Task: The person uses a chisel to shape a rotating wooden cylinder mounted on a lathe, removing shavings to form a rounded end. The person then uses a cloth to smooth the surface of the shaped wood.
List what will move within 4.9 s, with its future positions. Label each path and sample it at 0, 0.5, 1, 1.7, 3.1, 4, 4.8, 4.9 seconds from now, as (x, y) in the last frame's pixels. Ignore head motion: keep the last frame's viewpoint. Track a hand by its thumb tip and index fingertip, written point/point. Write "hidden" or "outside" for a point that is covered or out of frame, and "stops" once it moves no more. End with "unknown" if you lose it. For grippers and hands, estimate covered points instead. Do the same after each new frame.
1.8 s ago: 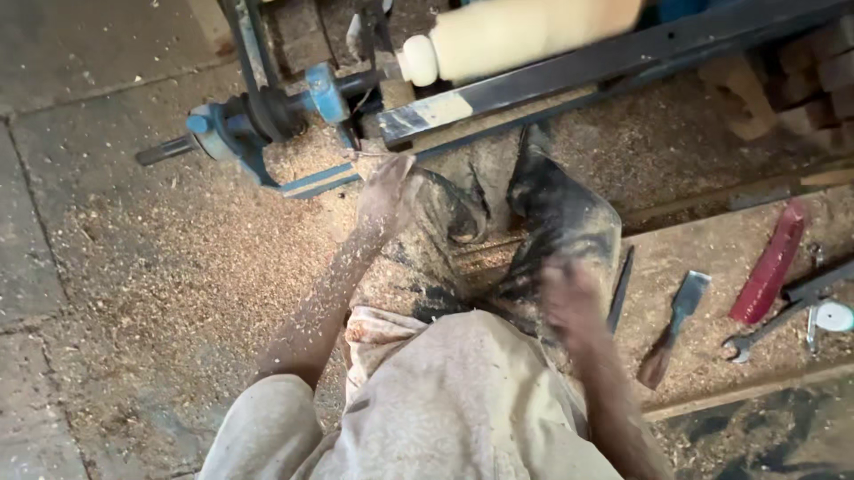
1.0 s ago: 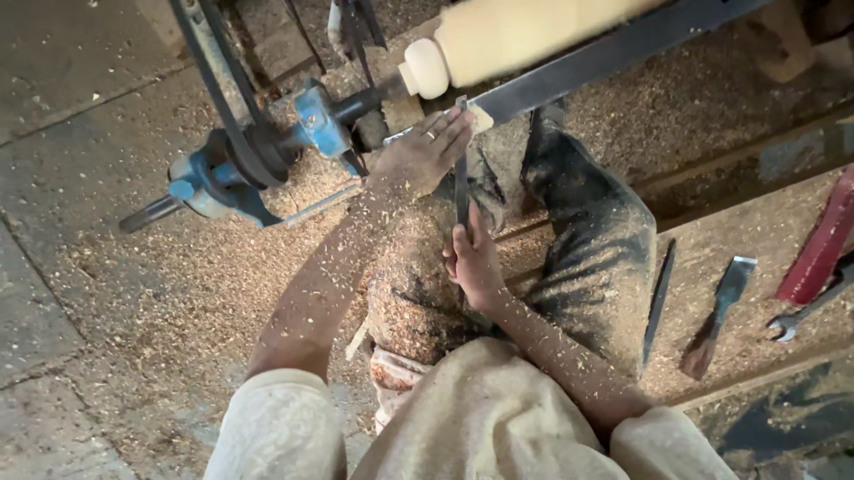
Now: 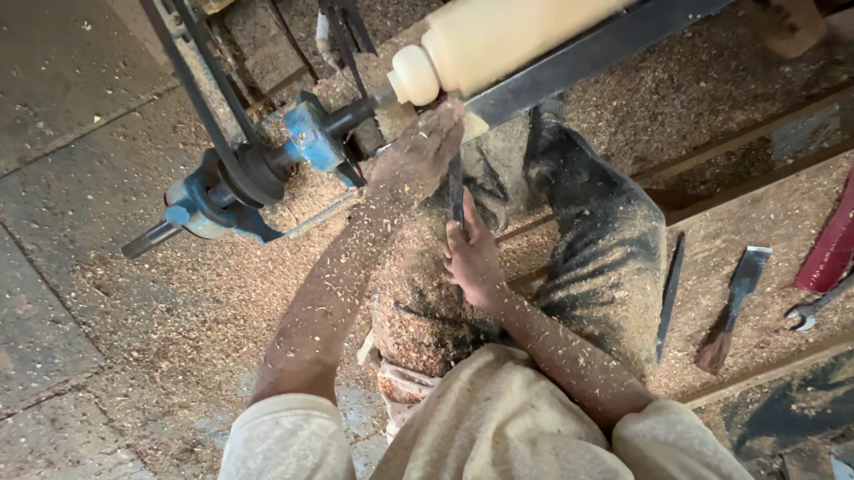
narrow flat steel chisel: (455, 184) (452, 187) (447, 188) (444, 186) (477, 176) (437, 197) (467, 175) (474, 174)
right hand: (449, 224)/(465, 189) (444, 224)/(464, 188) (438, 224)/(460, 186) (431, 223)/(440, 190) (481, 210)/(487, 176) (425, 207)/(431, 196) (467, 206)/(467, 180) (478, 205)/(475, 183)

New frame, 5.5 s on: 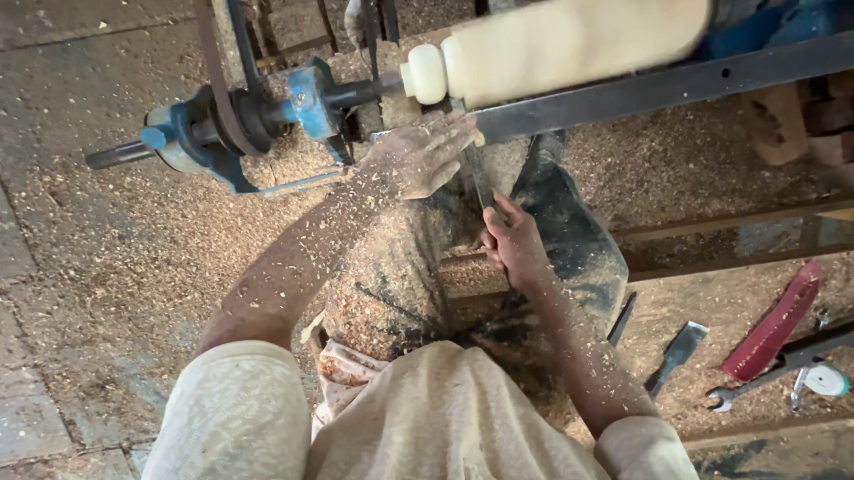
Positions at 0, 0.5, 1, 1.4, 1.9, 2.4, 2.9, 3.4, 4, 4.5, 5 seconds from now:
narrow flat steel chisel: (482, 185) (486, 185) (470, 196) (447, 195) (416, 204) (652, 342) (615, 365) stops
red sanding cloth strip: (774, 323) (774, 323) (774, 323) (774, 323) (774, 323) (774, 323) (768, 310) (710, 285) (401, 172) (420, 74) (440, 61)
left hand: (454, 164)/(471, 128) (456, 166)/(471, 126) (460, 157)/(472, 120) (458, 149)/(465, 121) (450, 136)/(457, 105) (434, 155)/(441, 127) (318, 177)/(319, 163) (385, 202)/(381, 184) (408, 161)/(418, 158) (427, 72)/(418, 70) (446, 46)/(430, 26)
right hand: (486, 212)/(486, 191) (489, 209)/(488, 185) (470, 214)/(478, 193) (444, 215)/(461, 188) (412, 201)/(420, 180) (597, 361)/(618, 351) (734, 328)/(730, 334) (655, 317)/(653, 311) (437, 243)/(448, 207) (439, 137)/(443, 113) (437, 129)/(453, 105)

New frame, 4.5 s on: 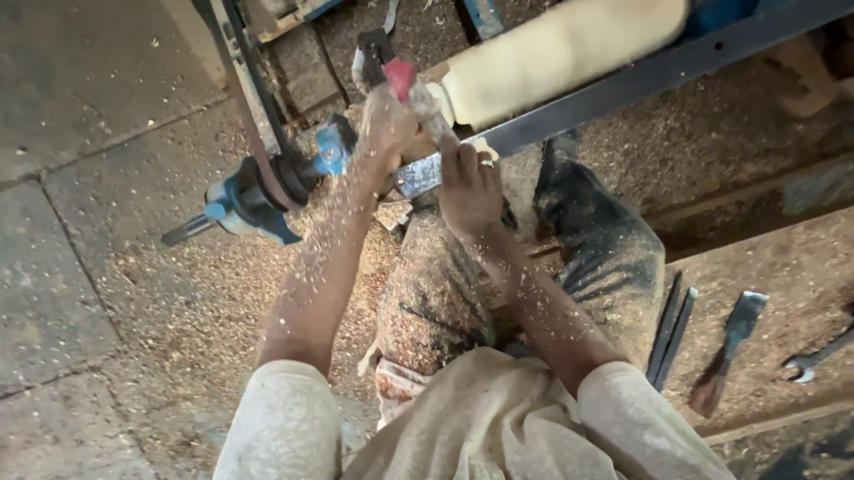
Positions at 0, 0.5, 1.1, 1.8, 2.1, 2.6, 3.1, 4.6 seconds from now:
red sanding cloth strip: (427, 109) (444, 94) (443, 98) (436, 111) (441, 112) (445, 106) (457, 114) (465, 115)
left hand: (433, 105)/(424, 105) (446, 78)/(428, 63) (444, 74)/(424, 75) (416, 81)/(391, 20) (425, 85)/(430, 68) (443, 98)/(433, 63) (442, 113)/(435, 83) (456, 100)/(448, 81)
right hand: (455, 160)/(454, 138) (451, 154)/(462, 128) (446, 149)/(459, 125) (451, 161)/(452, 145) (435, 141)/(440, 145) (445, 137)/(450, 137) (456, 141)/(458, 147) (462, 139)/(464, 143)

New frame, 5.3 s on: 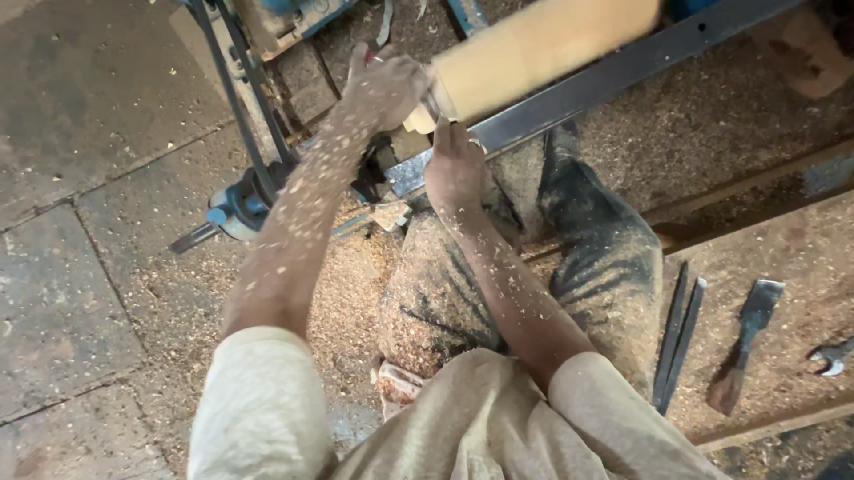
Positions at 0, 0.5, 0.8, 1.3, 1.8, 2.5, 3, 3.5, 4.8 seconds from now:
red sanding cloth strip: (435, 104) (428, 113) (427, 113) (421, 112) (420, 111) (425, 111) (449, 87) (435, 101) (428, 112)
left hand: (412, 89)/(416, 76) (423, 79)/(421, 97) (418, 79)/(429, 73) (409, 78)/(418, 82) (416, 75)/(404, 63) (415, 90)/(409, 73) (428, 67)/(429, 41) (425, 68)/(420, 65) (424, 74)/(435, 66)
right hand: (444, 150)/(447, 120) (437, 151)/(442, 125) (434, 149)/(439, 123) (437, 156)/(436, 119) (431, 165)/(437, 123) (431, 137)/(434, 144) (461, 132)/(464, 115) (445, 146)/(453, 115) (435, 147)/(440, 127)

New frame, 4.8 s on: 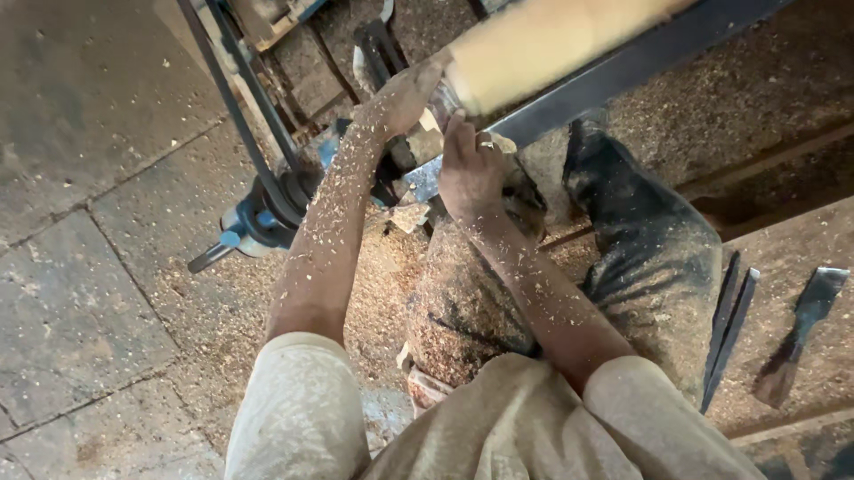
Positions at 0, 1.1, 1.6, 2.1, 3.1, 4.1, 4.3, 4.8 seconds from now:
red sanding cloth strip: (444, 100) (452, 97) (468, 103) (481, 109) (464, 95) (460, 98) (440, 102) (429, 104)
left hand: (438, 59)/(449, 45) (439, 59)/(437, 63) (476, 57)/(473, 56) (492, 52)/(488, 49) (452, 71)/(450, 62) (445, 82)/(441, 76) (440, 83)/(433, 44) (426, 87)/(420, 48)
right hand: (453, 138)/(458, 116) (454, 115)/(466, 123) (461, 111)/(473, 108) (474, 106)/(488, 109) (458, 113)/(468, 109) (458, 141)/(451, 108) (447, 142)/(436, 112) (447, 151)/(444, 115)

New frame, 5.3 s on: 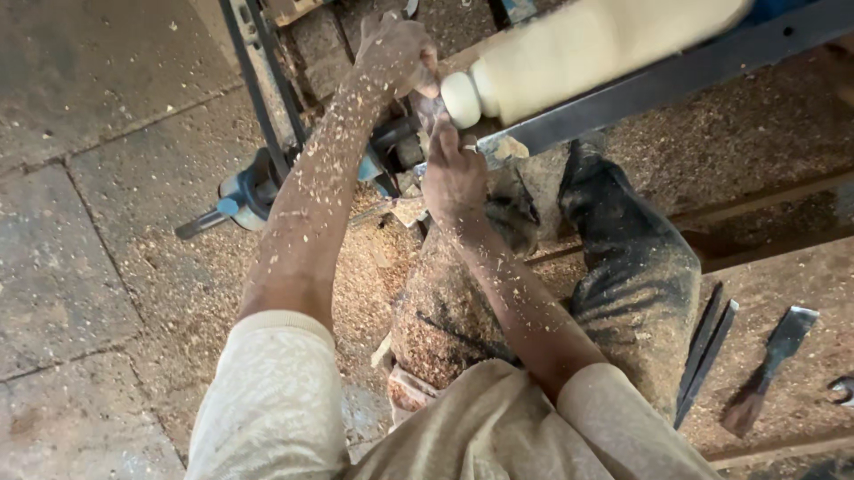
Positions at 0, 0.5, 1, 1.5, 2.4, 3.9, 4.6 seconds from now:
red sanding cloth strip: (428, 111) (425, 110) (430, 133) (453, 100) (465, 94) (464, 97) (484, 135)
left hand: (430, 98)/(430, 73) (425, 97)/(421, 72) (406, 109)/(405, 106) (450, 64)/(445, 62) (459, 59)/(483, 42) (458, 62)/(473, 48) (451, 123)/(438, 109)
right hand: (442, 148)/(443, 123) (438, 147)/(436, 122) (439, 161)/(455, 161) (459, 117)/(469, 129) (471, 116)/(487, 127) (465, 139)/(475, 108) (536, 169)/(545, 159)

